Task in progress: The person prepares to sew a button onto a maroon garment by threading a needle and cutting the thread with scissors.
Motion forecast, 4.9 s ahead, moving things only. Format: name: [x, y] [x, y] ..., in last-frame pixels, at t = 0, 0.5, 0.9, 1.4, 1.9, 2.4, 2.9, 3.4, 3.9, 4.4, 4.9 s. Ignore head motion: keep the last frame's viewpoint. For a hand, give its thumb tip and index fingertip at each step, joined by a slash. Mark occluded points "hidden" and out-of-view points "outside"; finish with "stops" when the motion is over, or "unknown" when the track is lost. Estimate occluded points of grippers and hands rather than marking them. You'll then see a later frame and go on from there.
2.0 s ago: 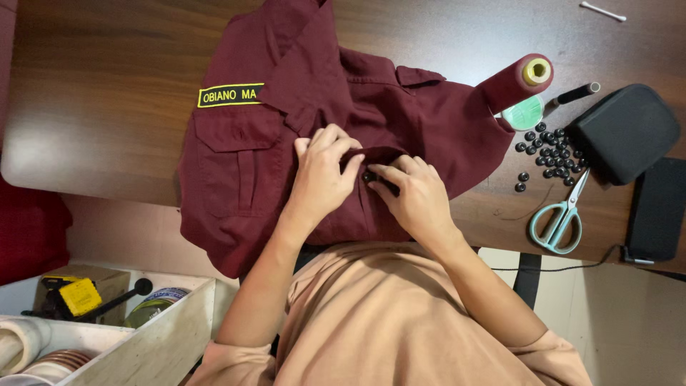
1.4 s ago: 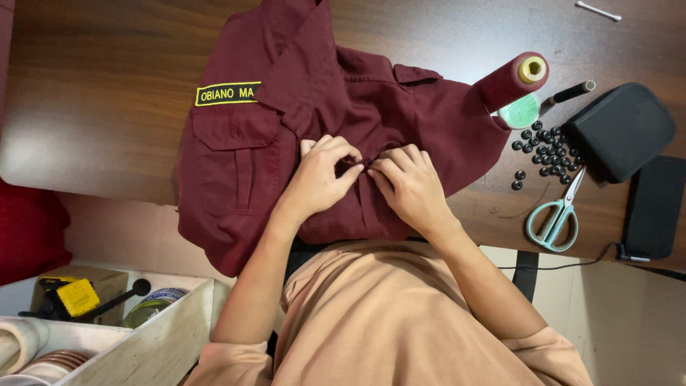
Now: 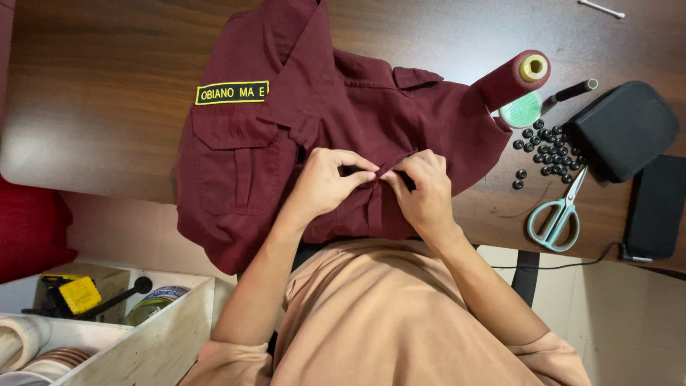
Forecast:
maroon uniform shirt: [316, 137] [317, 137] [317, 139] [316, 137] [314, 138] [311, 130] [310, 130] [309, 130] [309, 130] [297, 134] [297, 134]
left hand: [371, 174]/[374, 165] [373, 173]/[373, 163] [378, 172]/[378, 165] [381, 180]/[379, 170] [377, 182]/[376, 168] [335, 183]/[354, 153] [358, 194]/[364, 176] [363, 187]/[355, 141] [371, 188]/[366, 146] [454, 195]/[463, 167] [489, 172]/[492, 170]
right hand: [383, 174]/[395, 170] [386, 181]/[391, 173] [393, 177]/[400, 172] [389, 170]/[408, 180] [394, 175]/[415, 174] [405, 191]/[404, 165] [411, 179]/[401, 156] [383, 191]/[387, 153] [419, 187]/[418, 163] [520, 186]/[524, 172] [566, 191]/[574, 180]

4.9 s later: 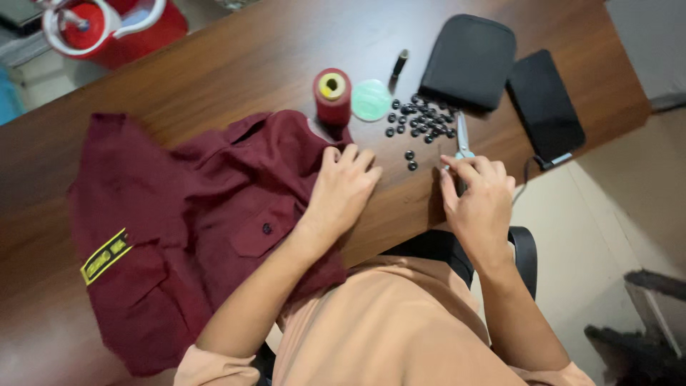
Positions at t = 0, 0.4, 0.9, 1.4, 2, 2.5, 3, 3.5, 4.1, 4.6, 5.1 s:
small black thread spool: [400, 64] [400, 64] [400, 64] [400, 64] [437, 85] [437, 108] [430, 160] [418, 186] [409, 185] [420, 167] [420, 166]
sewing needle: hidden [390, 165] [405, 158] hidden hidden hidden hidden hidden [393, 176] [393, 172] hidden
left hand: [370, 181]/[372, 177] [382, 166]/[381, 160] [396, 158]/[394, 152] [407, 159]/[406, 155] [424, 135]/[425, 124] [420, 134]/[421, 122] [419, 158]/[421, 148] [400, 168]/[403, 174] [375, 153]/[376, 156] [384, 164]/[386, 164] [406, 183]/[408, 185]
right hand: [441, 171]/[443, 159] [420, 184]/[434, 174] [418, 166]/[420, 157] [435, 126]/[445, 108] [435, 89]/[459, 69] [442, 106]/[446, 85] [428, 165]/[425, 145] [434, 179]/[416, 166] [407, 201]/[407, 166] [412, 175]/[427, 143] [414, 184]/[409, 173]

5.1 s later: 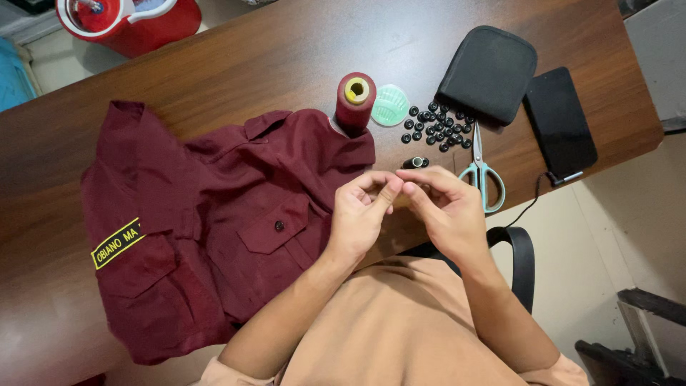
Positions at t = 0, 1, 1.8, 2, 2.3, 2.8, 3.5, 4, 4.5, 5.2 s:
left hand: [398, 184]/[401, 184] [398, 184]/[399, 178] [376, 198]/[381, 174] [373, 197]/[381, 175] [372, 195]/[376, 172] [365, 195]/[367, 170] [364, 194]/[369, 173] [386, 188]/[384, 182] [390, 189]/[388, 185] [394, 184]/[388, 180]
right hand: [405, 185]/[398, 174] [416, 181]/[412, 179] [401, 184]/[407, 177] [397, 180]/[401, 172] [397, 180]/[401, 174] [395, 183]/[398, 172] [394, 177]/[394, 171] [400, 183]/[401, 179] [395, 185]/[399, 180] [416, 175]/[407, 168]

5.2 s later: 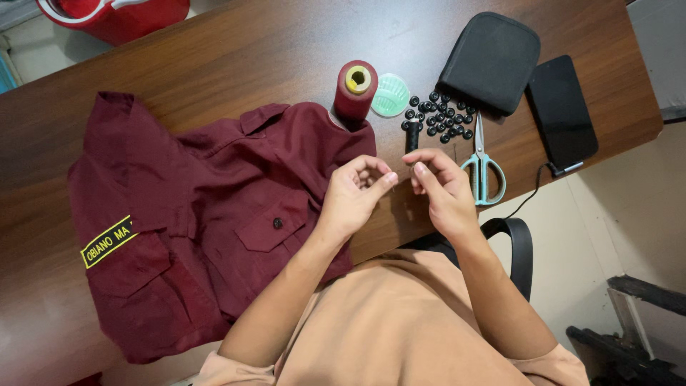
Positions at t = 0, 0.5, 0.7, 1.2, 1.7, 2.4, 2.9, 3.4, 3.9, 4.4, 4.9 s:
left hand: [394, 177]/[388, 173] [393, 170]/[392, 166] [391, 166]/[386, 163] [372, 160]/[368, 157] [391, 164]/[393, 158] [387, 166]/[386, 164] [384, 170]/[382, 167] [388, 175]/[386, 166] [391, 178]/[389, 170] [395, 181]/[394, 171] [399, 186]/[395, 178]
right hand: [416, 168]/[407, 160] [405, 178]/[409, 168] [402, 176]/[403, 165] [406, 166]/[401, 161] [398, 170]/[396, 168] [401, 172]/[408, 152] [390, 170]/[386, 164] [397, 169]/[395, 168] [409, 168]/[410, 165] [409, 169]/[408, 169] [405, 176]/[408, 174]

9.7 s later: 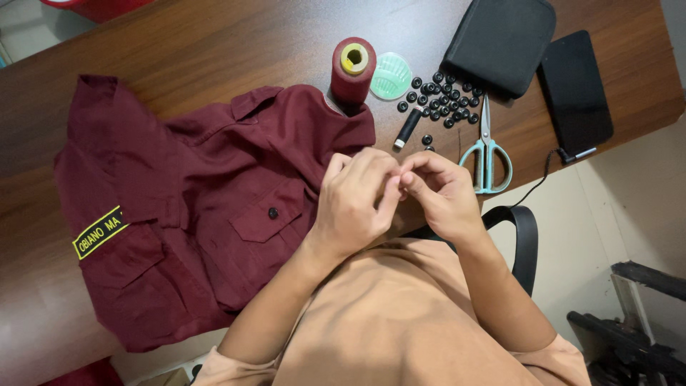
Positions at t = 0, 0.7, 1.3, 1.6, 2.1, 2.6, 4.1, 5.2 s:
small black thread spool: [407, 129] [407, 129] [407, 129] [407, 129] [407, 129] [407, 129] [407, 129] [393, 141]
left hand: [398, 179]/[395, 172] [352, 141]/[352, 141] [360, 153]/[359, 149] [370, 159]/[368, 158] [393, 135]/[382, 138] [389, 148]/[384, 152] [389, 170]/[382, 164] [369, 149]/[373, 130]
right hand: [405, 175]/[401, 172] [419, 160]/[426, 145] [413, 142]/[411, 132] [415, 137]/[412, 125] [416, 149]/[418, 135] [415, 153]/[419, 152] [424, 139]/[419, 139] [452, 146]/[449, 145]

